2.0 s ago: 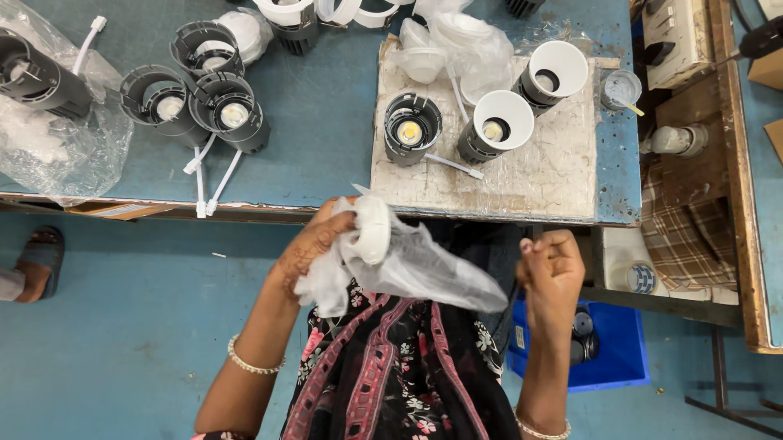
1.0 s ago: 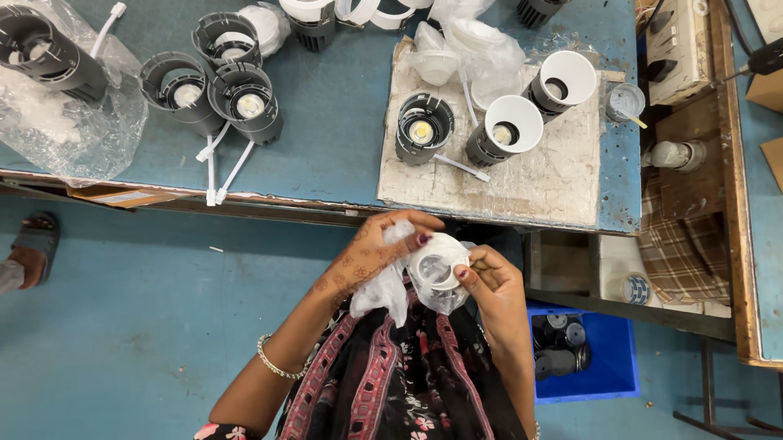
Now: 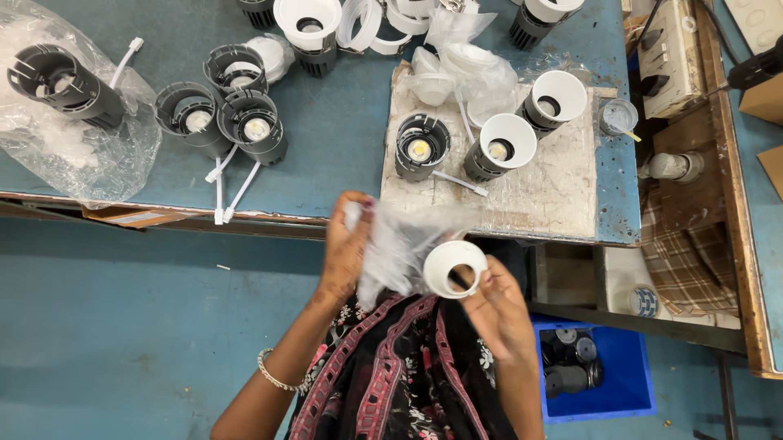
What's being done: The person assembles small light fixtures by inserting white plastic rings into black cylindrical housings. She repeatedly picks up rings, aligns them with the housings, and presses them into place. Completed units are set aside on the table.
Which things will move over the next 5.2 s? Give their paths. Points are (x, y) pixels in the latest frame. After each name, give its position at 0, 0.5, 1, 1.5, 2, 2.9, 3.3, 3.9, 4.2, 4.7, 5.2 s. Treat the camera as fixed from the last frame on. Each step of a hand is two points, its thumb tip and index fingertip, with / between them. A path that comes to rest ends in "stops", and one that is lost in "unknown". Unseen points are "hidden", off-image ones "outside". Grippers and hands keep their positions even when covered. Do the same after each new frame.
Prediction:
white plastic reflector cone: (455, 269) (457, 259) (479, 232) (473, 220) (484, 220) (427, 163) (426, 161) (433, 158) (428, 164) stops
black cylindrical lamp housing: (421, 147) (421, 147) (424, 144) (432, 154) (396, 176) (411, 184) (412, 183) stops
crumpled clear plastic wrappers: (391, 251) (376, 248) (367, 200) (385, 208) (378, 225) (388, 235) stops
left hand: (375, 207)/(378, 204) (377, 217)/(373, 213) (423, 187)/(411, 119) (426, 200)/(424, 125) (409, 211)/(383, 158) (427, 215)/(411, 159) stops
right hand: (483, 277)/(471, 268) (490, 267)/(474, 252) (509, 242)/(492, 224) (500, 224)/(482, 214) (511, 224)/(498, 212) (436, 200)/(410, 176) (435, 197)/(410, 174) (447, 192)/(419, 170) (443, 197)/(415, 174) (452, 199)/(420, 176) (435, 194)/(416, 159)

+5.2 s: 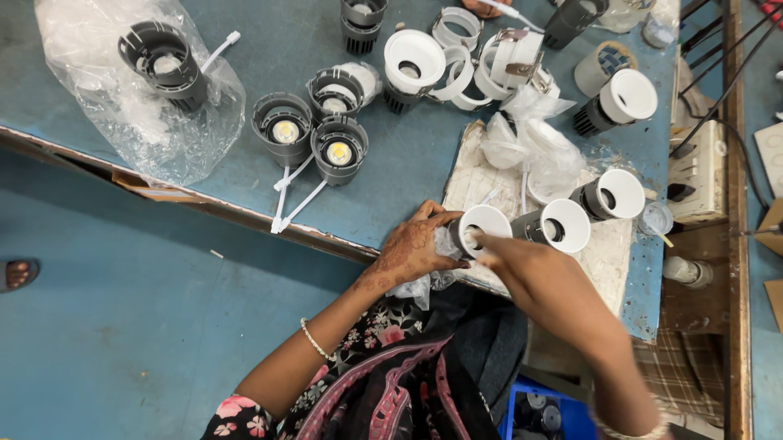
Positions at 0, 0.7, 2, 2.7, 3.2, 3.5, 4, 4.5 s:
crumpled clear plastic wrappers: (422, 282) (420, 284) (372, 230) hidden hidden hidden hidden hidden
assembled spotlight with white trim: (412, 68) (412, 68) (412, 68) (412, 68) (406, 83) (406, 60) outside outside
assembled spotlight with white trim: (620, 101) (620, 101) (620, 101) (620, 101) (607, 98) outside outside outside
left hand: (465, 271)/(463, 214) (457, 259)/(442, 216) (369, 230)/(405, 204) (433, 61)/(417, 41) (436, 107)/(407, 64) (428, 78)/(399, 34) outside outside
right hand: (490, 264)/(478, 226) (431, 215)/(433, 171) (387, 230)/(388, 186) (595, 57)/(658, 18) (573, 95)/(611, 54) outside outside outside

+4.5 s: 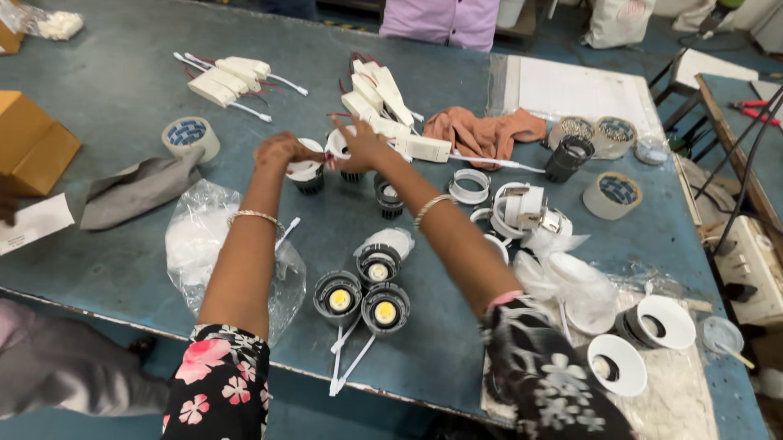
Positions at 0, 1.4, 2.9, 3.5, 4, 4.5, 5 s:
crumpled clear plastic wrappers: hidden (489, 413) outside (412, 345) (368, 218) (388, 191) outside
assembled spotlight with white trim: (346, 152) (364, 184) stops
white plastic reflector cone: hidden (548, 429) outside outside outside outside outside
black cylindrical lamp housing: (390, 196) (390, 196) (390, 196) (390, 196) (392, 192) (431, 163) outside
left hand: (336, 162)/(308, 148) outside/(526, 400) outside/(505, 435) (395, 327)/(397, 306) (405, 196)/(384, 173) (402, 167)/(388, 145) outside
right hand: (322, 167)/(320, 103) outside/(531, 393) (553, 436)/(541, 428) outside outside outside outside

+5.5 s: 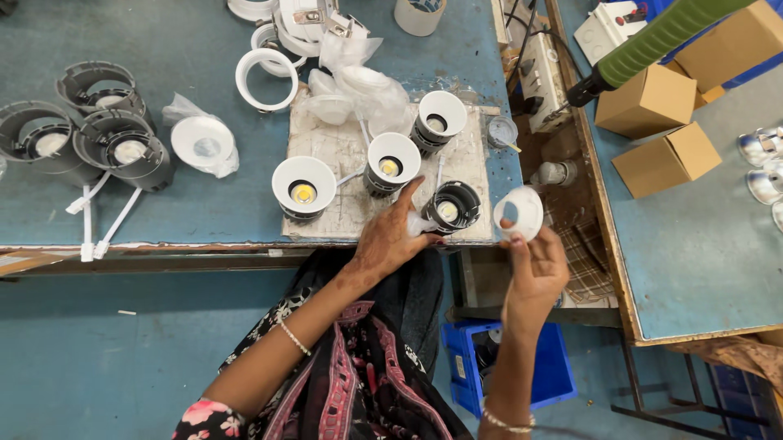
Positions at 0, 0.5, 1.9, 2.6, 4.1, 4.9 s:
crumpled clear plastic wrappers: (420, 225) (414, 240) (416, 240) (420, 239) (417, 238) (418, 244)
white plastic reflector cone: (517, 214) (462, 201) (462, 196) (462, 198) (461, 193) (455, 207)
left hand: (443, 244)/(422, 179) (446, 240)/(439, 192) (446, 238)/(440, 187) (449, 236)/(441, 187) (446, 234)/(439, 186) (446, 234)/(443, 193)
right hand: (514, 238)/(522, 221) (484, 232)/(464, 207) (495, 233)/(461, 209) (460, 198)/(455, 168) (442, 217)/(441, 168) (435, 221)/(441, 179)

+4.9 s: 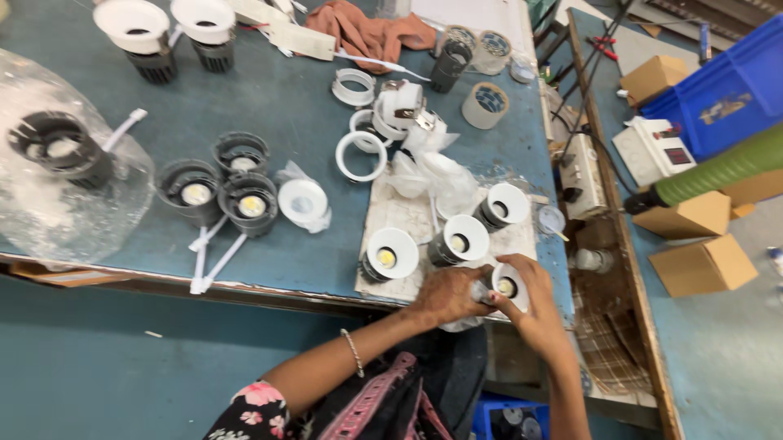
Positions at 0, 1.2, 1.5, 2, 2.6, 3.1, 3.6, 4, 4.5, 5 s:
crumpled clear plastic wrappers: (465, 315) (312, 152) (332, 222) (412, 354) (421, 339) (422, 366) (362, 406) (356, 392) (348, 406) (363, 396)
white plastic reflector cone: (510, 288) (595, 341) (615, 368) (543, 345) (486, 337) (476, 350) (404, 376) (390, 373) (385, 391) (400, 380)
black cylindrical lamp housing: (492, 290) (560, 317) (576, 355) (487, 327) (459, 320) (449, 344) (389, 393) (383, 390) (392, 375) (402, 359)
white trim ring with spring clips: (361, 156) (342, 148) (389, 184) (439, 317) (446, 314) (444, 346) (393, 388) (387, 383) (384, 397) (398, 377)
left hand: (495, 310)/(493, 270) (345, 140)/(331, 135) (355, 190)/(358, 155) (415, 332)/(434, 279) (440, 328)/(442, 286) (438, 335)/(448, 313) (382, 368)/(379, 364) (383, 369)/(370, 367) (374, 393)/(367, 374) (382, 378)/(371, 364)
right hand: (490, 298)/(499, 261) (603, 353)/(593, 302) (616, 402)/(604, 324) (536, 360)/(531, 310) (443, 335)/(502, 305) (504, 360)/(474, 342) (425, 395)/(427, 387) (403, 392)/(406, 389) (402, 403)/(407, 397) (415, 389)/(425, 385)

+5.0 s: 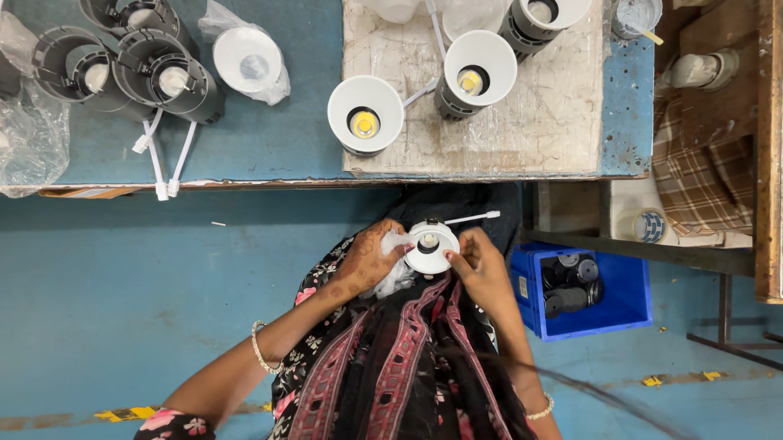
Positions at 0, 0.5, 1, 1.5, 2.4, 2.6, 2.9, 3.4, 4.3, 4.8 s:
crumpled clear plastic wrappers: (394, 266) (388, 260) (387, 258) (386, 253) (384, 266) (377, 267) (356, 272) (292, 260) outside hidden
white plastic reflector cone: (431, 248) (414, 250) (409, 256) (414, 239) (410, 242) (420, 240) (413, 239) (348, 232) outside outside
black cylindrical lamp housing: (431, 227) (421, 234) (411, 240) hidden hidden hidden (406, 245) (359, 221) hidden hidden
white trim ring with spring clips: (428, 246) (414, 249) (410, 249) (415, 239) (410, 242) (420, 240) (413, 239) (349, 232) outside outside
left hand: (411, 248)/(398, 235) (397, 245)/(388, 235) (399, 243)/(397, 229) (404, 230)/(392, 219) (401, 248)/(390, 240) (398, 238)/(393, 239) (378, 231)/(380, 235) (327, 218)/(318, 218) outside unknown
right hand: (447, 255)/(458, 251) (429, 252)/(439, 246) (422, 248)/(432, 246) (429, 231)/(440, 233) (420, 253)/(433, 254) (437, 245)/(438, 255) (476, 216)/(448, 259) (397, 206)/(422, 236) (525, 134)/(514, 144) (353, 155)/(379, 67)

